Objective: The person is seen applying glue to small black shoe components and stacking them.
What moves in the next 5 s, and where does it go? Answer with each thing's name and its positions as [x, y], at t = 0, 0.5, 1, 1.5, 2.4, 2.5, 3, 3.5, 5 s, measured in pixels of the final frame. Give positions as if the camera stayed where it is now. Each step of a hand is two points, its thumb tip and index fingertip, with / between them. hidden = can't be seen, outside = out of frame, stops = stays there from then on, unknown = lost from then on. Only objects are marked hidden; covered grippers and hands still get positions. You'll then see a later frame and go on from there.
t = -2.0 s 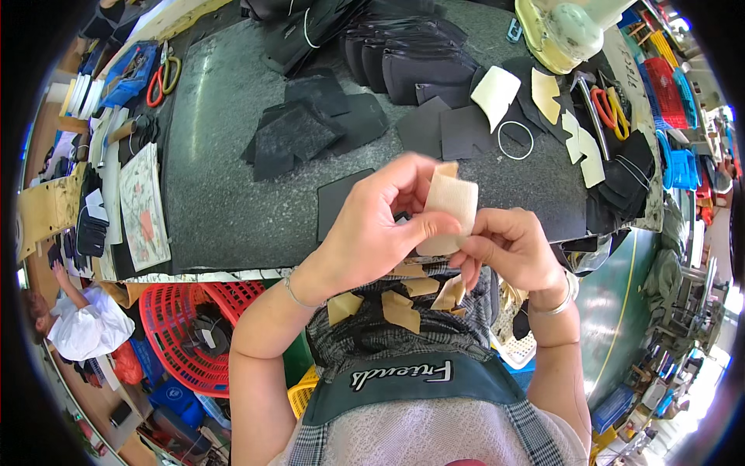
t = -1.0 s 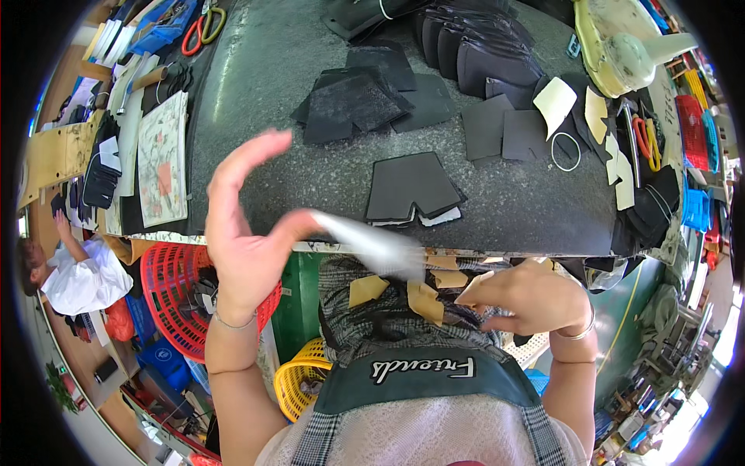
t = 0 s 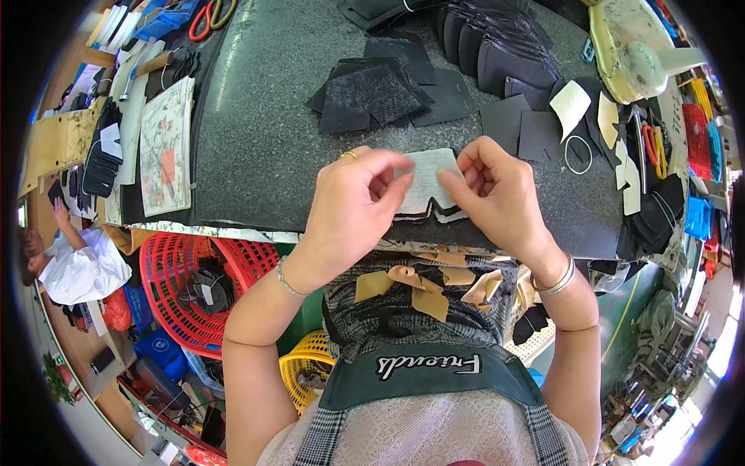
white adhesive notched piece: [570, 107] [570, 107] [570, 107] [570, 107] [570, 107] [570, 107] [570, 107] [520, 171] [432, 212]
dark grey notched piece: [540, 136] [540, 136] [540, 136] [540, 136] [443, 179] [425, 180] stops
black notched piece: [368, 94] [368, 94] [374, 73] [433, 176] hidden hidden hidden hidden hidden
left hand: [404, 180]/[406, 151] [372, 154]/[373, 140] [339, 78]/[340, 69] [418, 228]/[434, 198] [412, 183]/[419, 174] [392, 187]/[397, 176] [387, 197]/[405, 181] [512, 188]/[512, 161] [395, 195]/[390, 199]
right hand: [445, 176]/[463, 169] [434, 254]/[424, 193] [407, 149]/[398, 118] [543, 127]/[541, 95] [459, 176]/[461, 162] [444, 172]/[453, 148] [487, 142]/[506, 117] [563, 190]/[554, 174] [485, 245]/[497, 213]

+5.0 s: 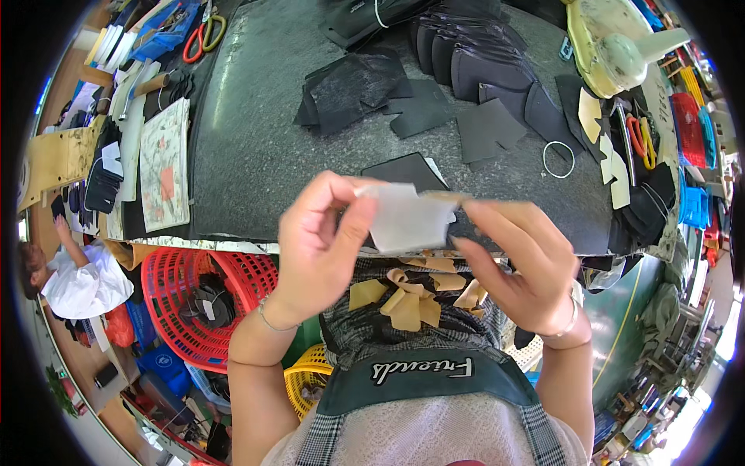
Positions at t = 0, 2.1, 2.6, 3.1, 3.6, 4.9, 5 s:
white adhesive notched piece: [407, 217] [405, 188] [405, 188] hidden hidden hidden hidden
dark grey notched piece: [489, 129] [489, 129] [489, 129] [489, 129] [487, 137] [419, 196] [417, 194]
black notched piece: [348, 90] [348, 90] [353, 99] [421, 179] [421, 179] hidden hidden
left hand: [373, 204]/[369, 207] [380, 207]/[392, 192] [326, 107]/[326, 97] [389, 228]/[402, 206] [435, 169]/[453, 140] [390, 188]/[370, 149] [390, 191]/[376, 154]
right hand: [463, 246]/[471, 214] [447, 182]/[459, 170] [422, 187]/[415, 165] [478, 109]/[474, 85] [514, 141]/[514, 129] [442, 192]/[456, 165] [445, 193]/[462, 166]

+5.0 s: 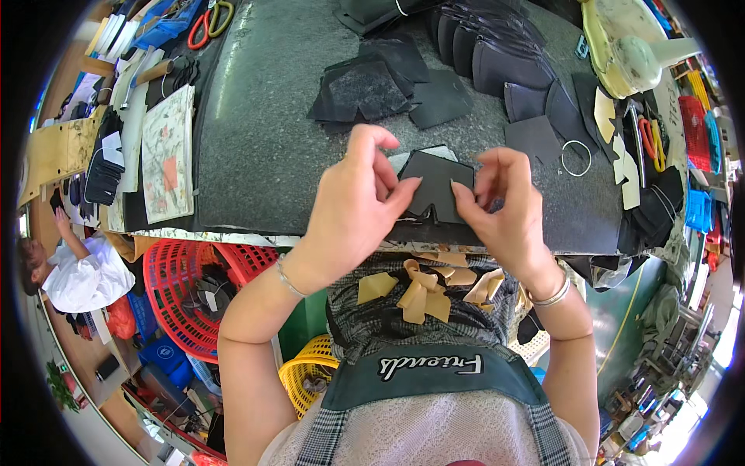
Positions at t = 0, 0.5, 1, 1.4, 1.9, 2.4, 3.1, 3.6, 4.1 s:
white adhesive notched piece: [631, 184] [629, 167] [486, 230] [442, 241] [484, 256] [417, 261] [433, 202] [411, 192] [448, 297]
left hand: [406, 183]/[392, 144] [445, 244]/[455, 185] [515, 270]/[518, 195] [466, 246]/[481, 223] [459, 312]/[467, 276] [395, 223]/[342, 116] [402, 216]/[395, 208] [371, 209]/[364, 199] [430, 303]/[416, 167]
right hand: [462, 186]/[480, 159] [621, 155]/[640, 149] [528, 248]/[542, 215] [479, 265]/[478, 253] [457, 291]/[473, 291] [496, 287]/[501, 272] [464, 258]/[471, 228] [495, 206]/[498, 185] [453, 305]/[465, 281]

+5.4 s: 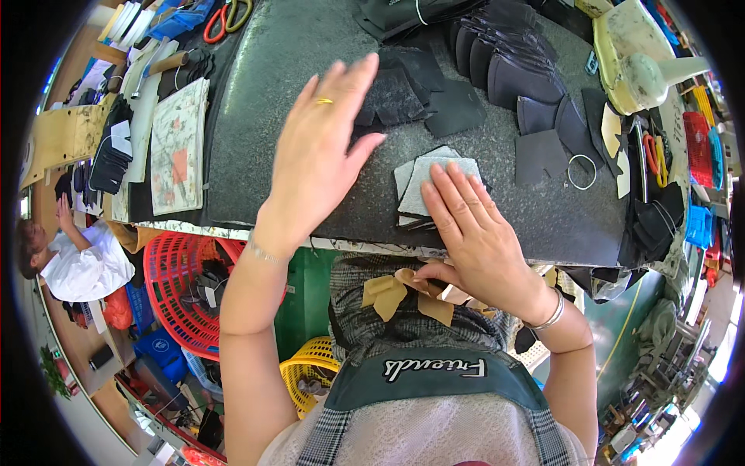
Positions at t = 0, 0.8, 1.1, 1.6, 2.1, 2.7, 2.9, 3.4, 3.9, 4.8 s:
cream adhesive V-notched piece: [623, 174] [623, 174] [623, 174] [623, 174] [623, 174] [631, 184] [644, 194] [522, 229] [585, 194] [585, 194]
tan-backed white adhesive piece: [611, 129] [611, 129] [611, 129] [611, 129] [611, 129] [611, 129] [611, 129] [611, 129] [616, 137] [550, 240]
dark grey notched piece: [540, 156] [540, 156] [540, 156] [460, 184] [464, 183] [465, 175] stops
black notched piece: hidden [435, 119] [465, 183] hidden hidden hidden hidden hidden hidden hidden
left hand: [367, 115]/[370, 71] [326, 83]/[327, 73] [455, 231]/[463, 191] [429, 181]/[420, 158] [420, 190]/[443, 159] [443, 211]/[483, 201] [481, 223]/[515, 212] [527, 232]/[527, 202] [513, 224]/[529, 203] [495, 271]/[504, 244]
right hand: [424, 275]/[432, 186] [455, 121]/[433, 84] [556, 140]/[567, 117] [481, 177]/[484, 162] [491, 177]/[513, 149] [637, 205]/[635, 200] [645, 216]/[645, 212] [540, 239]/[553, 213] [607, 153]/[609, 160] [503, 265]/[513, 268]

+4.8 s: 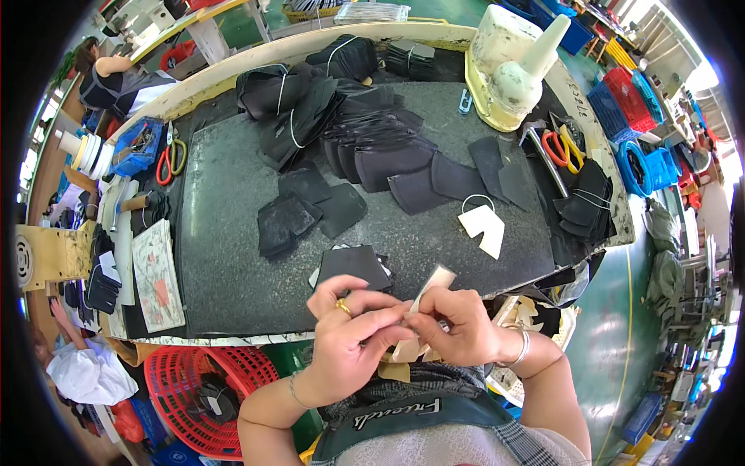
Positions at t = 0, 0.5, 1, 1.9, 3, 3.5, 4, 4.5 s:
tan-backed white adhesive piece: [431, 289] [386, 333] [359, 284] [346, 291] [347, 275] [354, 267] hidden hidden
stack of black and white notched pieces: [352, 268] [352, 268] [352, 268] [352, 268] [352, 268] [352, 268] [348, 286] [355, 296]
left hand: [402, 327]/[397, 305] [362, 335]/[362, 328] [335, 296]/[311, 255] [337, 307]/[311, 249] [335, 269]/[300, 220] [327, 256]/[299, 219] [358, 301]/[331, 271] [351, 304]/[353, 283]
right hand: [407, 321]/[418, 320] [410, 336]/[425, 339] [383, 329]/[368, 313] [382, 291]/[378, 278] [374, 263]/[387, 263] [379, 262]/[396, 245] [382, 299]/[378, 256] [384, 327]/[372, 265]

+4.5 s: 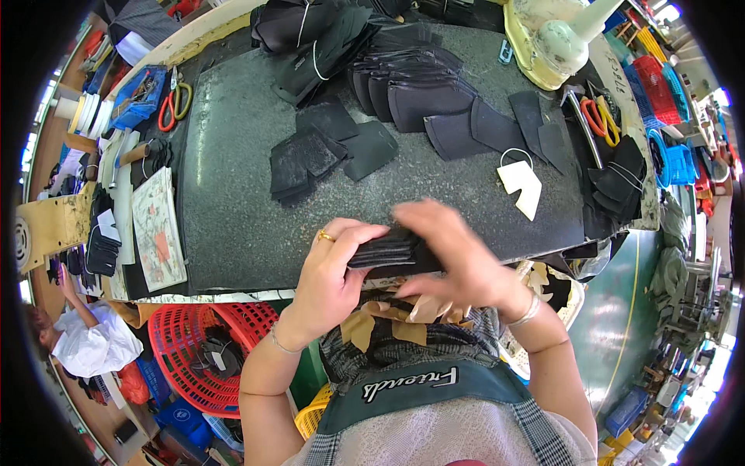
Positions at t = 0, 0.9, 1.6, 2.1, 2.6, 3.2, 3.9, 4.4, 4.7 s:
cream adhesive V-notched piece: [521, 185] [521, 185] [521, 185] [521, 185] [513, 182] [534, 170] [534, 170] [534, 170] [514, 186]
stack of black and white notched pieces: [383, 249] [401, 277] [119, 243] [128, 244] stops
pile of black notched pieces: [305, 163] [305, 163] [305, 163] [297, 161] [278, 148] [448, 182] [479, 34] stops
dark grey notched piece: [526, 120] [526, 120] [526, 120] [526, 120] [526, 120] [526, 120] [558, 122] [450, 209] [452, 194]
left hand: [372, 257]/[376, 233] [398, 295]/[389, 218] [120, 242]/[121, 230] [293, 173]/[266, 147] [289, 157]/[282, 130] [401, 211]/[379, 149] [443, 202]/[447, 189] [401, 117]/[392, 112] [454, 239]/[462, 214]
right hand: [407, 285]/[402, 213] [404, 227]/[404, 220] [412, 264]/[397, 252] [501, 178]/[502, 157] [520, 205]/[532, 176] [466, 186]/[463, 182] [565, 167]/[567, 145] [454, 252]/[456, 218] [523, 201]/[540, 179]

